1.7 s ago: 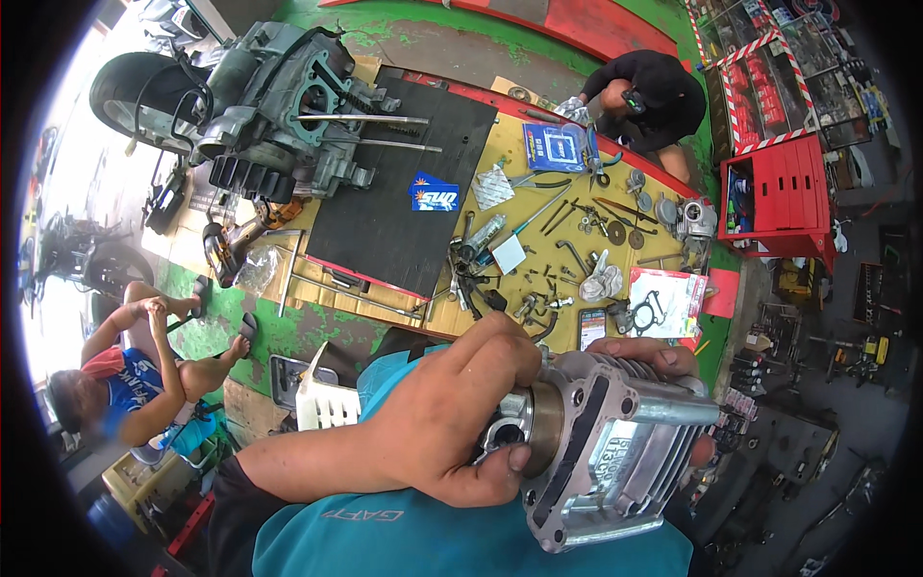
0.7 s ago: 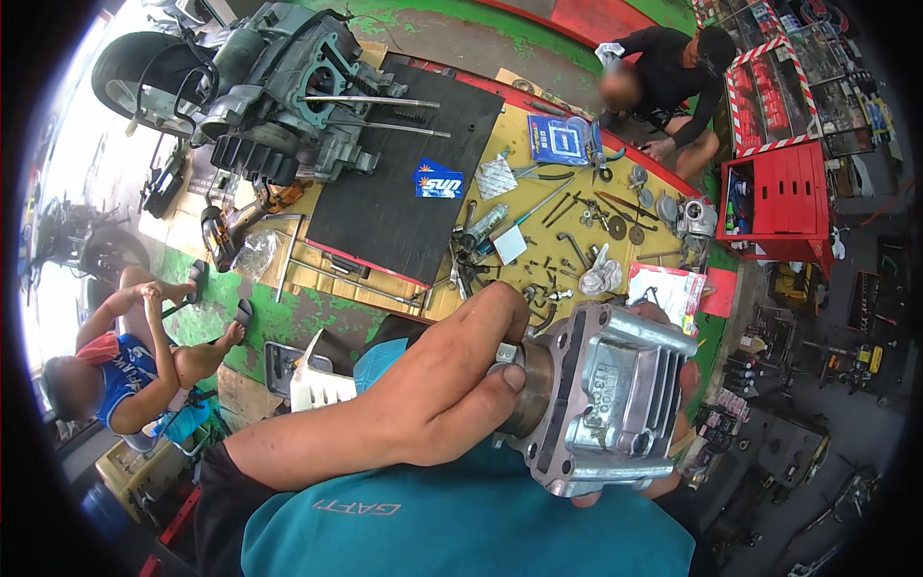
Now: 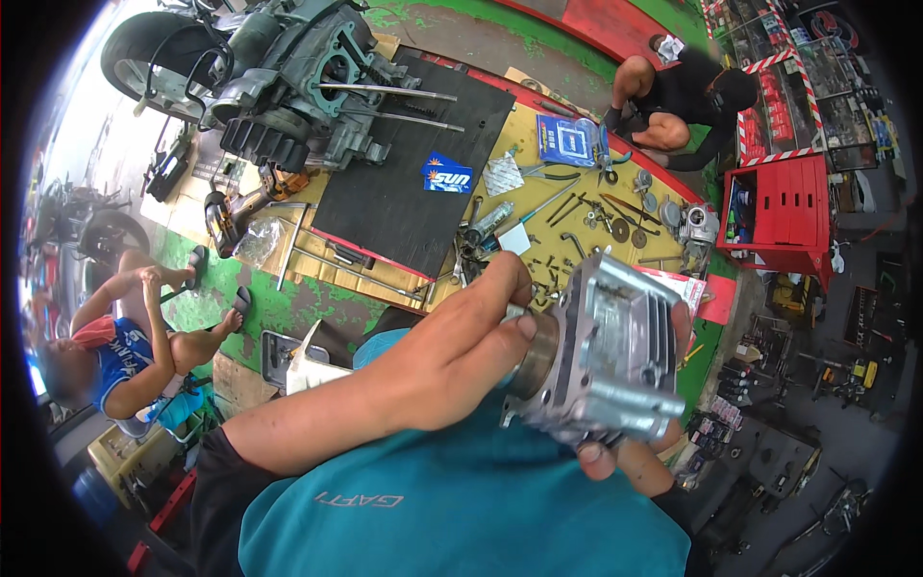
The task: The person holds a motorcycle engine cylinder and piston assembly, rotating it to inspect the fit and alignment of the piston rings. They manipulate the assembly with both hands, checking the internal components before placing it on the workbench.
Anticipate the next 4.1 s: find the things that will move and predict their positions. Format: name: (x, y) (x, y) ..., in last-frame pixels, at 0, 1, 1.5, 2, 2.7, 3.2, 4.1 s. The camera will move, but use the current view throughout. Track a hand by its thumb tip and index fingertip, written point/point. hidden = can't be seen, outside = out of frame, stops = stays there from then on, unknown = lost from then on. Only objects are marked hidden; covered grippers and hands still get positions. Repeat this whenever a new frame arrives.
finned silver engine cylinder: (603, 353) (572, 361) (574, 363) (572, 351) (575, 357) (578, 359) (592, 356)
silver piston: (515, 326) (488, 352) (487, 353) (486, 341) (492, 360) (503, 368) (523, 368)
left hand: (532, 326)/(519, 305) (515, 353)/(497, 334) (514, 355)/(496, 336) (514, 331)/(498, 316) (487, 399)/(503, 320) (496, 406)/(512, 324) (514, 403)/(522, 316)
right hand: (676, 379)/(610, 289) (607, 402)/(598, 282) (602, 401)/(593, 285) (600, 378)/(587, 278) (614, 381)/(583, 281) (624, 380)/(585, 284) (653, 364)/(589, 307)

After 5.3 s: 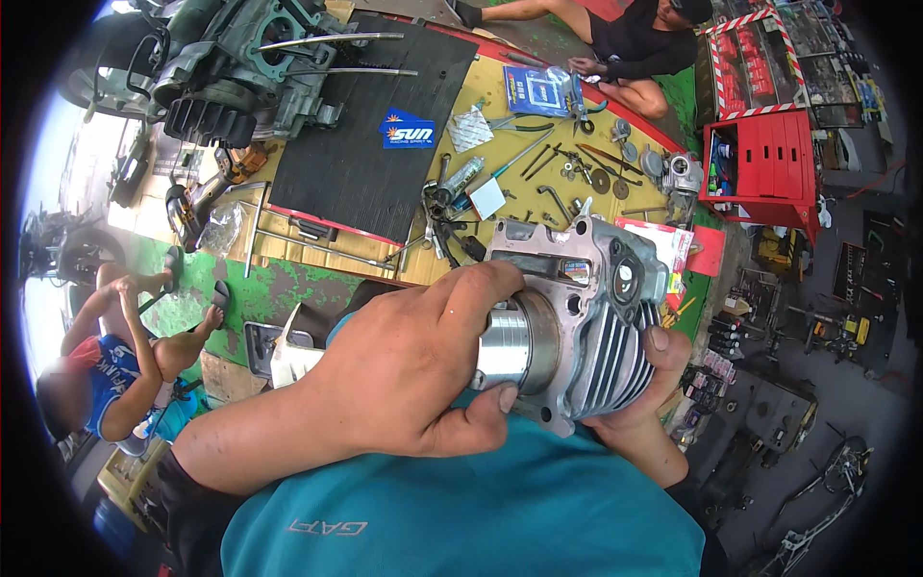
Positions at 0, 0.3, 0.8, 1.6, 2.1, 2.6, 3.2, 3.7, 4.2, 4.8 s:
finned silver engine cylinder: (588, 323) (578, 329) (570, 322) (560, 326) (561, 327) (556, 329) (551, 320) (547, 317) (562, 332) (569, 333)
silver piston: (503, 346) (473, 359) (454, 341) (442, 340) (445, 337) (444, 338) (452, 326) (449, 325) (451, 343) (453, 348)
left hand: (493, 393)/(502, 278) (493, 398)/(495, 291) (485, 378)/(462, 283) (473, 365)/(443, 290) (477, 369)/(444, 288) (458, 374)/(440, 281) (459, 354)/(444, 272) (464, 358)/(450, 271) (462, 376)/(459, 288) (476, 378)/(470, 292)
right hand: (654, 330)/(570, 263) (638, 364)/(587, 228) (647, 373)/(583, 219) (614, 372)/(577, 223) (618, 367)/(570, 228) (620, 364)/(560, 231) (624, 328)/(539, 289) (620, 315)/(536, 288) (610, 379)/(573, 233) (619, 395)/(593, 244)

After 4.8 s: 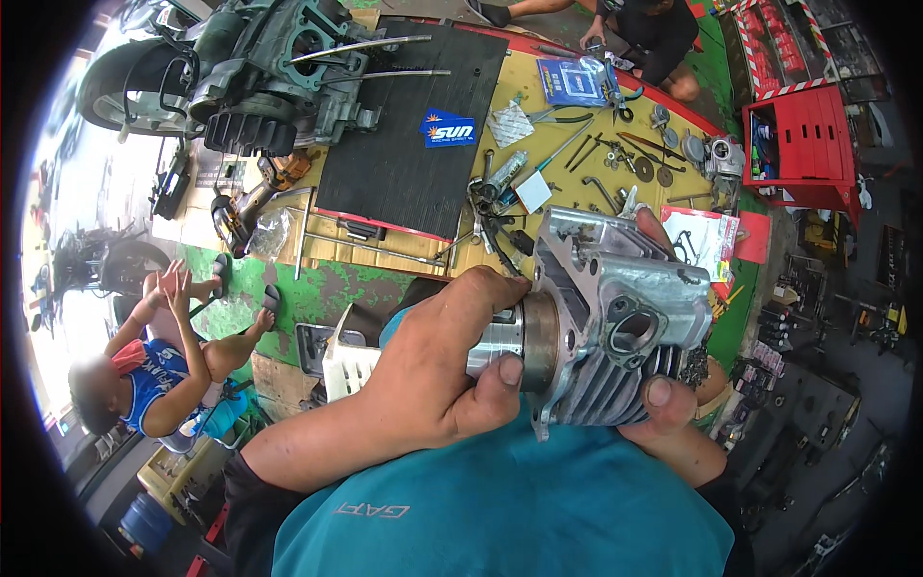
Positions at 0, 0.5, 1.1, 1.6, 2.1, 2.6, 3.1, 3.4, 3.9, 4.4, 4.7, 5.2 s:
finned silver engine cylinder: (613, 320) (623, 315) (625, 305) (626, 307) (631, 306) (624, 291) (649, 319) (666, 378) (667, 422) (661, 430) (663, 433) (665, 441)
silver piston: (499, 338) (505, 329) (506, 315) (506, 313) (517, 309) (522, 286) (522, 330) (536, 361) (533, 400) (525, 408) (532, 403) (530, 414)
left hand: (522, 367)/(516, 283) (527, 362)/(528, 271) (532, 343)/(532, 253) (531, 343)/(537, 254) (536, 337)/(549, 249) (522, 299)/(548, 236) (526, 384)/(522, 242) (536, 423)/(540, 291) (544, 460)/(549, 331) (532, 481)/(543, 347) (540, 485)/(548, 346) (543, 472)/(554, 350)
right hand: (661, 382)/(636, 231) (670, 368)/(631, 227) (677, 361)/(646, 201) (682, 364)/(648, 207) (686, 364)/(652, 208) (673, 333)/(648, 217) (723, 338)/(662, 223) (779, 337)/(702, 272) (752, 459)/(719, 306) (721, 493)/(719, 329) (727, 488)/(725, 329) (713, 508)/(736, 355)

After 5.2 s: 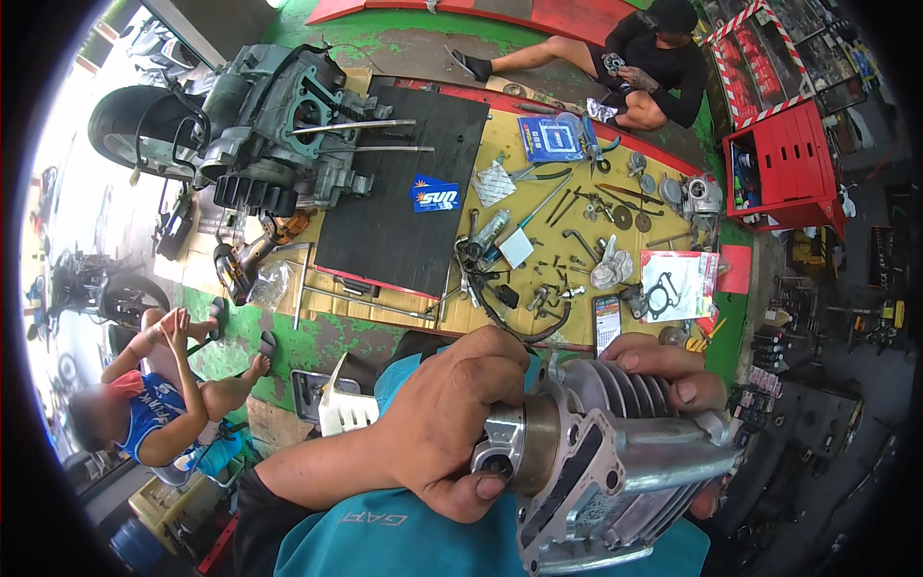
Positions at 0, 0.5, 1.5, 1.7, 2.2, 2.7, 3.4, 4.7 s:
finned silver engine cylinder: (620, 464) (618, 465) (623, 441) (628, 447) (614, 444) (619, 437) (631, 398) (581, 327)
silver piston: (499, 443) (497, 450) (509, 411) (518, 417) (524, 408) (539, 395) (530, 364) (484, 333)
left hand: (512, 489)/(518, 393) (509, 506)/(515, 407) (519, 457)/(513, 355) (521, 456)/(523, 351) (527, 439)/(528, 363) (539, 414)/(540, 356) (530, 383)/(528, 317) (516, 338)/(526, 285)
right hand: (677, 521)/(676, 389) (655, 439)/(665, 415) (688, 497)/(681, 358) (668, 487)/(694, 402) (633, 533)/(685, 448) (652, 449)/(690, 411) (711, 399)/(656, 299) (620, 361)/(601, 243)

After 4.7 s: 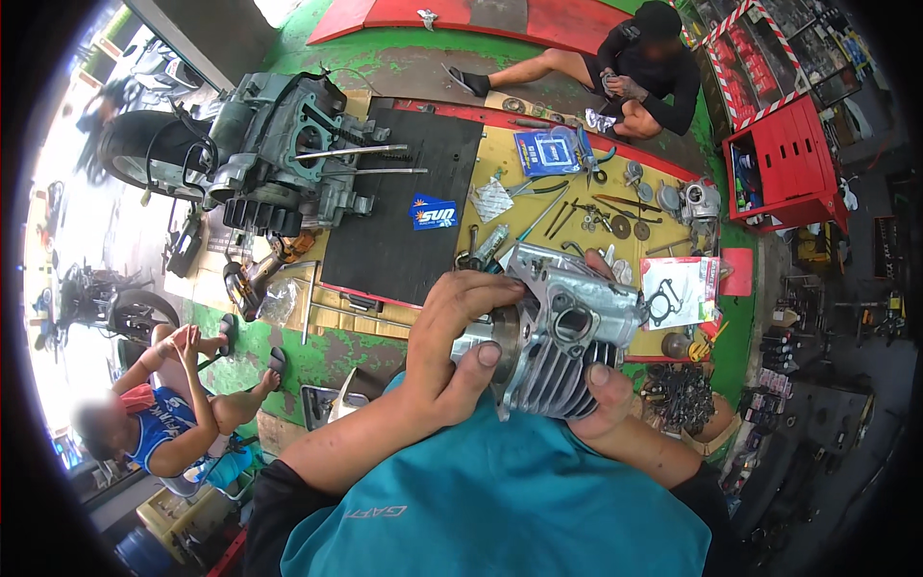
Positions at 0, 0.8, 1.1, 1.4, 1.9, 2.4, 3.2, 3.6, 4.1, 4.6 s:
finned silver engine cylinder: (565, 335) (555, 345) (551, 345) (552, 332) (539, 318) (531, 325) (539, 332) (556, 323) (571, 331) (575, 324)
silver piston: (472, 342) (465, 347) (463, 349) (470, 327) (471, 306) (475, 312) (493, 284) (529, 271) (549, 283) (544, 287)
left hand: (501, 345)/(511, 297) (487, 339)/(499, 312) (481, 336)/(497, 311) (475, 305)/(500, 290) (463, 278)/(491, 266) (476, 281)/(489, 278) (405, 246)/(430, 243) (323, 300)/(321, 302) (371, 310)/(352, 301) (371, 326)/(349, 314)
right hand: (599, 365)/(587, 254) (584, 377)/(579, 271) (581, 374)/(575, 267) (588, 326)/(550, 276) (590, 267)/(513, 282) (581, 276)/(505, 296) (594, 283)/(504, 305) (609, 287)/(523, 304) (626, 301)/(544, 312) (629, 299)/(557, 304)

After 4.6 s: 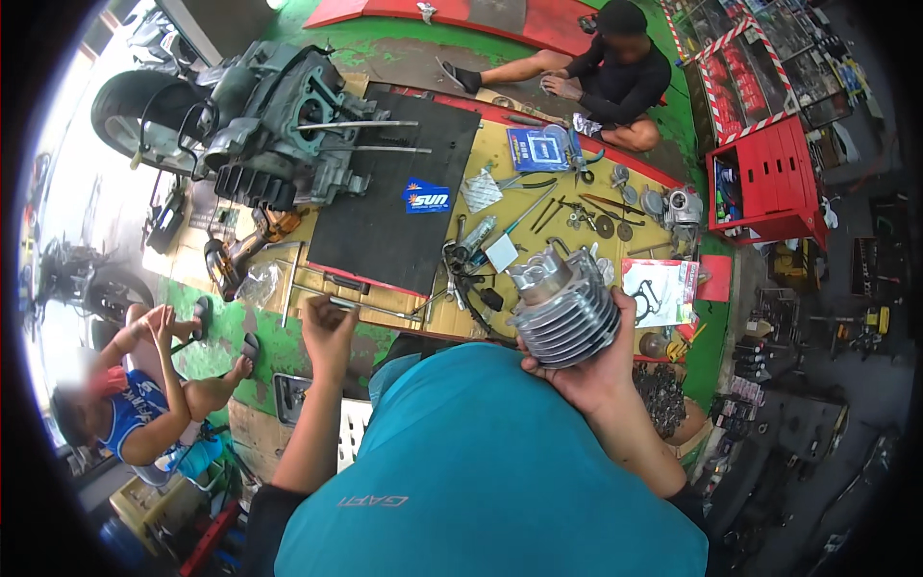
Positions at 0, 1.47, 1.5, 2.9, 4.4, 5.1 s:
silver piston: (537, 274) (520, 261) (519, 261) (504, 273) (517, 296) (513, 275)
steel piston wrist pin: (342, 303) (510, 286) (510, 286) (500, 303) (498, 328) (487, 315)
left hand: (355, 310)/(333, 297) (505, 294)/(485, 305) (505, 294)/(486, 305) (513, 337)/(516, 233) (504, 332)/(505, 286) (494, 322)/(511, 275)
right hand: (619, 289)/(548, 292) (614, 281)/(548, 280) (614, 282)/(548, 281) (612, 274)/(539, 269) (634, 291)/(558, 272) (636, 277)/(564, 262)

